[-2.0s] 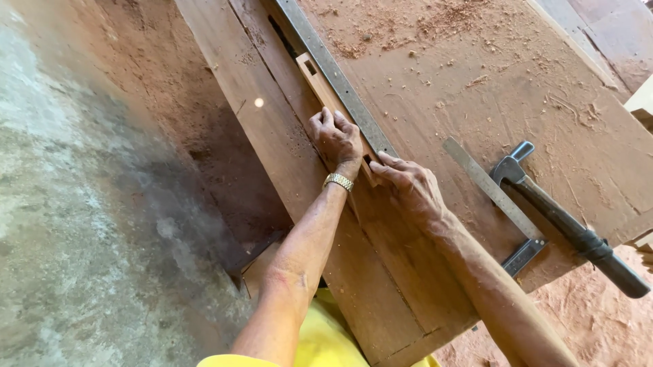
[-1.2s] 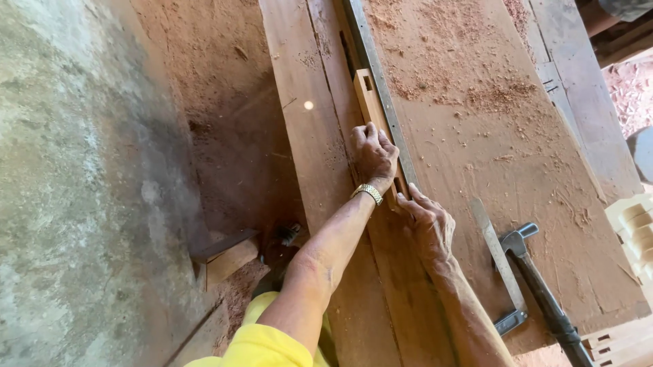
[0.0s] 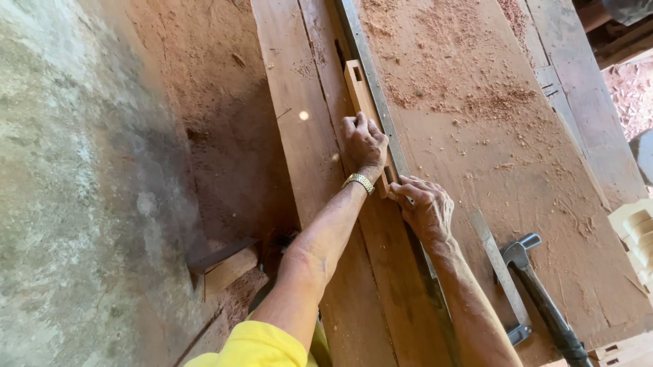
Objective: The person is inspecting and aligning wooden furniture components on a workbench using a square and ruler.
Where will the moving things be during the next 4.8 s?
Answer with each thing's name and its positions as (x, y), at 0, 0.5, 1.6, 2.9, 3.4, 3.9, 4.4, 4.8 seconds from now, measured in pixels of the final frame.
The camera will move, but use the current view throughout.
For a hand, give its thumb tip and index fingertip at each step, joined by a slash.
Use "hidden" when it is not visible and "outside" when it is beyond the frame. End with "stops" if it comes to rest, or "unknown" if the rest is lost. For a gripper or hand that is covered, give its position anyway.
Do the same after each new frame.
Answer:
mortised wooden rail: (370, 128) (369, 123) (370, 114) (366, 103) (364, 99) (363, 94) stops
left hand: (371, 121)/(362, 112) (370, 117)/(362, 106) (368, 107)/(359, 97) (361, 94)/(360, 94) (359, 88)/(359, 88) (358, 84)/(356, 83) (357, 82)/(354, 80) (356, 81)/(354, 78)
right hand: (396, 193)/(393, 188) (391, 186)/(392, 182) (398, 176)/(395, 174) (389, 161)/(389, 160) (386, 153)/(389, 154) (381, 149)/(388, 153) (380, 146)/(386, 148) (381, 147)/(385, 144)

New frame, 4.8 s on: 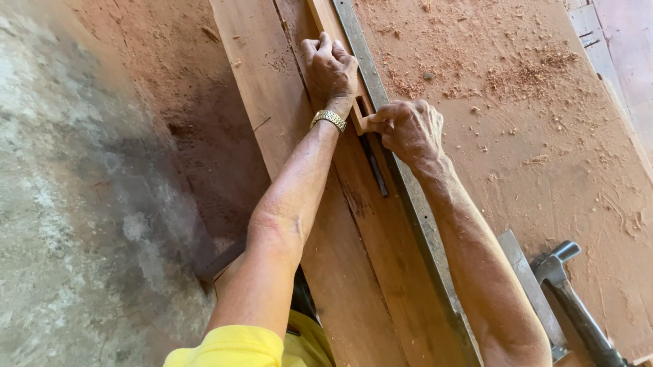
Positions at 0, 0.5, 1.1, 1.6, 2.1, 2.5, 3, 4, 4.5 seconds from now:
mortised wooden rail: (338, 54) (338, 50) (331, 5) outside (313, 59) outside outside outside outside
left hand: (332, 41)/(329, 37) (332, 36)/(328, 33) outside outside (288, 73)/(316, 32) outside outside outside outside
right hand: (369, 125)/(373, 121) (364, 119)/(372, 112) (551, 124)/(561, 121) unknown

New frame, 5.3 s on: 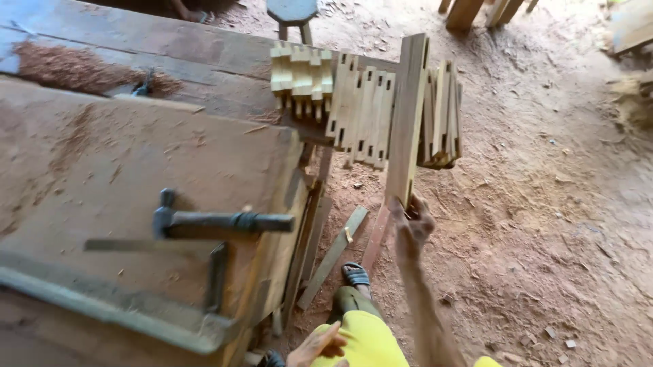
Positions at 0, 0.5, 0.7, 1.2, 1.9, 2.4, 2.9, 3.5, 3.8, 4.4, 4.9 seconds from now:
mortised wooden rail: (407, 122) outside outside outside outside outside outside (148, 350) (116, 326) (77, 322) (50, 318)
left hand: (340, 348)/(339, 327) outside outside outside outside outside outside outside (89, 360)/(80, 355) (73, 330)/(66, 325) (55, 319)/(49, 314)
right hand: (393, 200)/(401, 193) outside outside outside outside/(4, 350) outside outside outside/(199, 360) (195, 340)/(169, 339) (138, 358)/(134, 348) (97, 355)/(70, 345)

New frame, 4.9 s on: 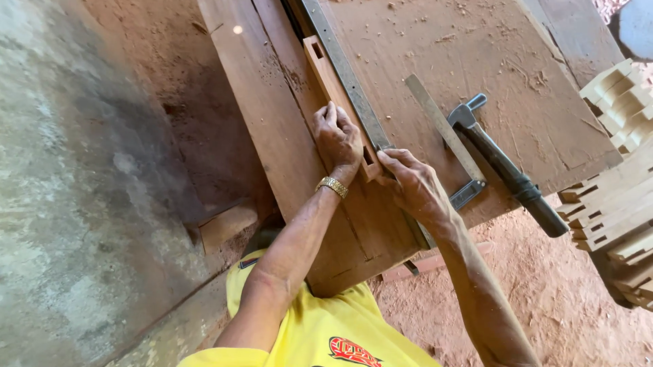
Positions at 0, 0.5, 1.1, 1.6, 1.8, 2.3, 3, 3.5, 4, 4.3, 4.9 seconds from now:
mortised wooden rail: (343, 108) (340, 98) (335, 92) (331, 88) (329, 85) (324, 80) (318, 66) (316, 61) (318, 58) (316, 52) (321, 39)
left hand: (339, 110)/(333, 101) (339, 99)/(332, 89) (336, 93)/(330, 83) (333, 87)/(327, 77) (331, 86)/(325, 76) (328, 82)/(322, 73) (322, 69)/(316, 62) (321, 66)/(315, 58) (319, 62)/(311, 53) (318, 56)/(311, 47) (321, 46)/(313, 35)
right hand: (377, 178)/(376, 153) (375, 162)/(364, 146) (366, 160)/(362, 149) (365, 153)/(359, 146) (362, 149)/(357, 143) (358, 142)/(352, 137) (349, 129)/(341, 123) (347, 123)/(337, 114) (353, 121)/(349, 85) (350, 115)/(351, 98) (353, 100)/(351, 83)

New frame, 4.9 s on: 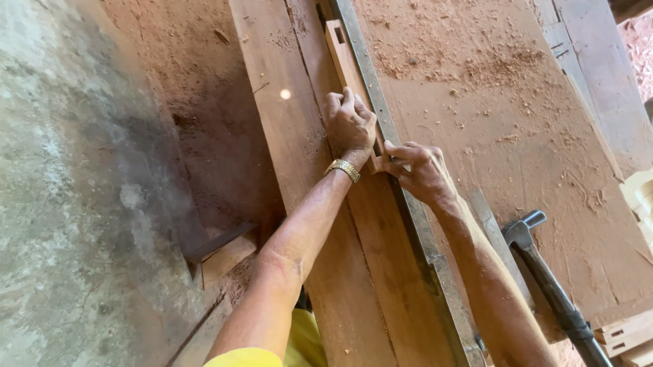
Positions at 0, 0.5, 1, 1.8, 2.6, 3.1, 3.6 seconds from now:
mortised wooden rail: (357, 96) (353, 86) (352, 83) (350, 83) (353, 86) stops
left hand: (355, 99)/(348, 86) (351, 89)/(344, 77) (350, 86)/(342, 74) (343, 80)/(340, 75) (344, 77)/(337, 66) (345, 74)/(337, 66) (344, 68)/(336, 62)
right hand: (384, 167)/(384, 148) (384, 156)/(386, 143) (381, 153)/(384, 144) (382, 145)/(381, 132) (387, 135)/(378, 130) (387, 134)/(380, 133) (388, 129)/(377, 129)

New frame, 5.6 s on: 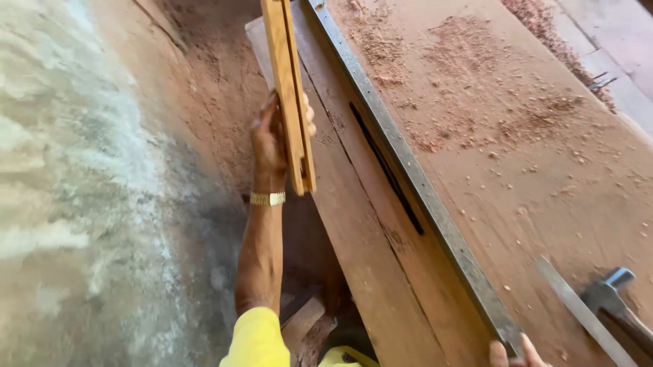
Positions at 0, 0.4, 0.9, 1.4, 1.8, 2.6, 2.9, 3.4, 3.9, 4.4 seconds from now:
mortised wooden rail: (288, 87) (375, 231) outside outside outside outside outside hidden hidden hidden
left hand: (273, 97)/(288, 91) (360, 277)/(390, 272) outside outside outside outside outside outside outside outside/(372, 363)
right hand: (498, 342)/(518, 332) outside outside outside outside outside outside outside outside outside

